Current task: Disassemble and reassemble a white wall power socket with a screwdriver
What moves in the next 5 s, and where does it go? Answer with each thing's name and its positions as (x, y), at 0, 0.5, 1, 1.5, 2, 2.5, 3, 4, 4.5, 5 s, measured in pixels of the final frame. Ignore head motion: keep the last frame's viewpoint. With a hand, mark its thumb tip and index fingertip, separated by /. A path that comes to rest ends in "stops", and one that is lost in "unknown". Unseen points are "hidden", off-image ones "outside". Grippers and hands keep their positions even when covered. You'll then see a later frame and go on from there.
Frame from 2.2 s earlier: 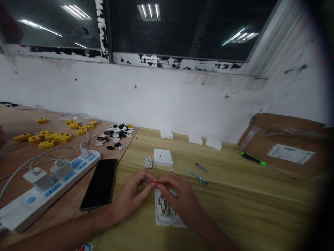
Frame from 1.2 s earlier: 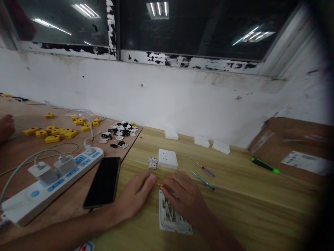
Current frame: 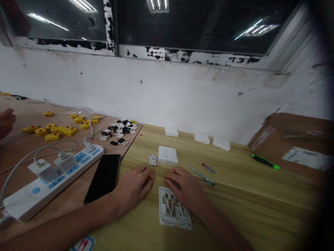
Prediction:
left hand: (153, 180)/(153, 181) (154, 180)/(159, 178) (167, 224)/(170, 195) (165, 222)/(168, 196) stops
right hand: (168, 180)/(165, 182) (171, 177)/(167, 179) (172, 199)/(171, 203) (174, 199)/(172, 202) (176, 200)/(171, 204) (175, 200)/(169, 202) (173, 201)/(169, 203) (177, 202)/(167, 200) (174, 205)/(170, 207) (178, 205)/(170, 205)

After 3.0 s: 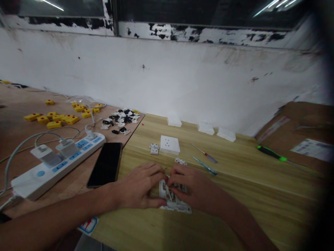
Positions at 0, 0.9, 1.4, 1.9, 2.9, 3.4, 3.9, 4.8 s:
brass contact strip: hidden hidden hidden hidden (167, 186) (169, 168) (167, 168) (165, 169)
right hand: (175, 187)/(170, 190) (179, 189)/(169, 186) (176, 191)/(172, 193) (180, 192)/(172, 191) (174, 188)/(170, 192) (173, 169)/(170, 169) (171, 170)/(167, 171) (176, 170)/(172, 171)

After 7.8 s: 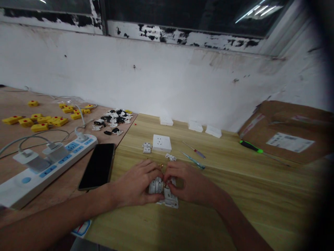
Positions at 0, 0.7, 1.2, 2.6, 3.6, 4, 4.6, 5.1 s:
brass contact strip: hidden hidden hidden hidden (164, 183) (164, 185) (165, 182) (165, 166)
right hand: (170, 184)/(167, 185) (168, 183)/(165, 182) (167, 183)/(167, 184) (170, 183)/(167, 183) (170, 183)/(166, 184) (170, 186)/(166, 181) (169, 183)/(168, 184) (171, 167)/(169, 168)

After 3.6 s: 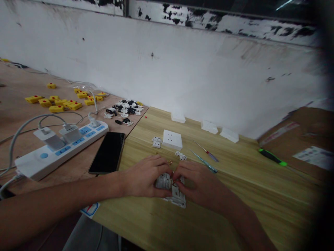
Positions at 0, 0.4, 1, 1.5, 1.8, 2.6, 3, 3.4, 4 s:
brass contact strip: (173, 181) (174, 183) (174, 180) (176, 164) (173, 163) hidden hidden hidden hidden
left hand: (170, 197)/(172, 178) (171, 198)/(173, 177) (171, 198)/(173, 178) (171, 196)/(174, 177) (171, 195)/(176, 178) (177, 196)/(182, 182) (177, 192)/(184, 180) (176, 180)/(182, 168) (161, 161)/(163, 153)
right hand: (179, 182)/(176, 182) (179, 184)/(176, 179) (179, 181)/(178, 182) (182, 165)/(180, 166) (178, 161)/(176, 163) (189, 164)/(186, 165) (189, 167)/(188, 169) (181, 171)/(180, 173) (177, 164)/(175, 166)

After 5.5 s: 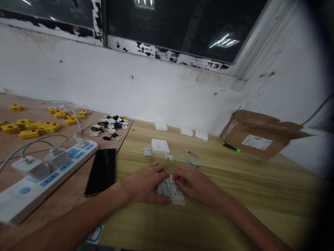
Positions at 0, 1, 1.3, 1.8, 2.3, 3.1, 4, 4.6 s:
brass contact strip: (174, 181) (162, 155) (161, 158) (162, 158) (161, 161) (163, 164) (165, 165) (163, 166)
left hand: (170, 204)/(171, 180) (163, 165)/(162, 155) (163, 162)/(162, 159) (161, 161)/(161, 162) (161, 162)/(161, 163) (162, 165)/(160, 170) (167, 158)/(157, 175) (156, 163)/(153, 164)
right hand: (178, 181)/(176, 182) (166, 155)/(164, 158) (165, 156)/(162, 159) (166, 160)/(163, 157) (164, 161)/(162, 162) (166, 166)/(166, 171) (171, 172)/(166, 176) (169, 163)/(167, 165)

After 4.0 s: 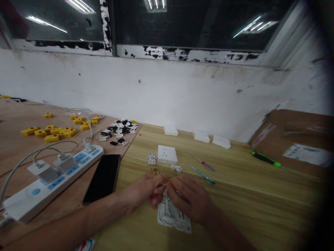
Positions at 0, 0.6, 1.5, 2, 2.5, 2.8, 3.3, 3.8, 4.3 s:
white socket base plate: (173, 213) (173, 213) (175, 212) (174, 208) (174, 179) (183, 171) (189, 246) (175, 229) (176, 227)
left hand: (168, 172)/(156, 191) (158, 176)/(155, 176) (172, 238)/(178, 196) (170, 225)/(181, 192) (169, 211)/(164, 161) (170, 210)/(170, 172) (168, 205)/(173, 196) (163, 199)/(170, 187) (171, 240)/(178, 205)
right hand: (172, 190)/(166, 194) (174, 176)/(172, 178) (189, 198)/(183, 197) (182, 200)/(179, 199) (180, 184)/(179, 181) (190, 177)/(193, 178) (197, 231)/(190, 221) (181, 182)/(187, 190) (188, 175)/(198, 189)

